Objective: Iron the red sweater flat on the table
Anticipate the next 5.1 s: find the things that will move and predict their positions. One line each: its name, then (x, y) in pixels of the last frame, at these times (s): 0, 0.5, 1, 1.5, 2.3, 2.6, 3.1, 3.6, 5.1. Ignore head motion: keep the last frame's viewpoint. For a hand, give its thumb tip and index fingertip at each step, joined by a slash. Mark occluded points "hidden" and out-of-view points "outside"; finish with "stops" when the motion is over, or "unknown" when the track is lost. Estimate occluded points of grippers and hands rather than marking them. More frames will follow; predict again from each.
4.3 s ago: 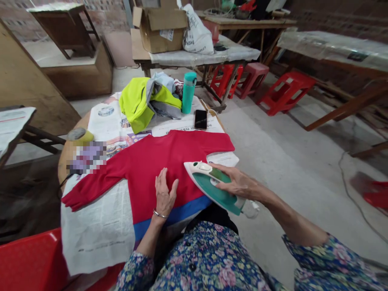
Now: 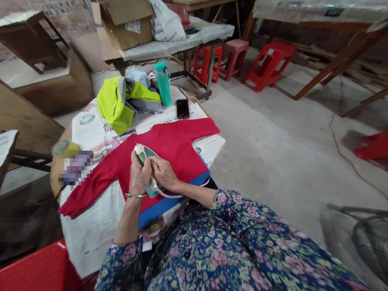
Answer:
teal and white steam iron: (149, 169) (149, 151) (140, 159) (147, 153) (147, 163) (140, 160) (139, 184) (161, 179) (139, 182)
left hand: (147, 158)/(140, 152) (150, 138)/(142, 131) (139, 150)/(130, 140) (146, 146)/(138, 134) (148, 159)/(140, 145) (141, 150)/(130, 141) (140, 179)/(126, 166) (162, 183)/(156, 165) (139, 177)/(127, 163)
right hand: (149, 162)/(142, 165) (163, 149)/(158, 143) (162, 149)/(159, 140) (162, 149)/(159, 141) (162, 149)/(160, 140) (162, 149)/(160, 140) (160, 149)/(158, 139) (167, 146)/(159, 143) (168, 147)/(162, 140)

